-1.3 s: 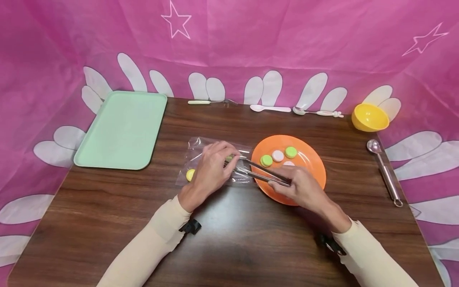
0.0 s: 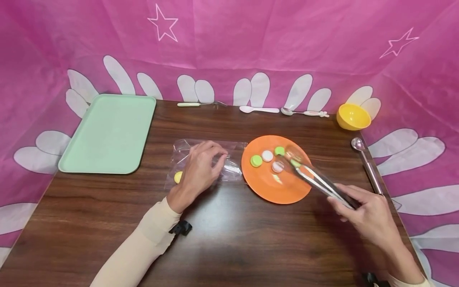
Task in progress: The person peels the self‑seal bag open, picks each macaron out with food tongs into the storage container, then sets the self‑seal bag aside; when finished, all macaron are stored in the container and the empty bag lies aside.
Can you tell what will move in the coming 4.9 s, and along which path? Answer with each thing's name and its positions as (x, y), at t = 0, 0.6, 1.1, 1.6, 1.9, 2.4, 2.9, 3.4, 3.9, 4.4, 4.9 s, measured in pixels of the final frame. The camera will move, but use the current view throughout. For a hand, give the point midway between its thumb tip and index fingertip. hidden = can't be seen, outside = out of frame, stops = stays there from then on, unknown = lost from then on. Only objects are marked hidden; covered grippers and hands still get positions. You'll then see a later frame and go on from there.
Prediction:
metal food tongs: (320, 183) (247, 175) (228, 172) (224, 173) (230, 170) (234, 171) (237, 174) (262, 180) (301, 189) (312, 187) (342, 168)
yellow macaron: (179, 177) (179, 177) (179, 177) (176, 178) (186, 167) (192, 167) (194, 167) (228, 166) (266, 170) stops
left hand: (230, 156) (234, 158) (238, 161) (238, 162) (237, 160) (243, 162) (241, 161) (234, 156) (226, 151) (226, 154) (228, 158)
right hand: (336, 194) (265, 181) (240, 180) (233, 183) (239, 178) (245, 181) (248, 180) (279, 190) (321, 202) (332, 199) (354, 182)

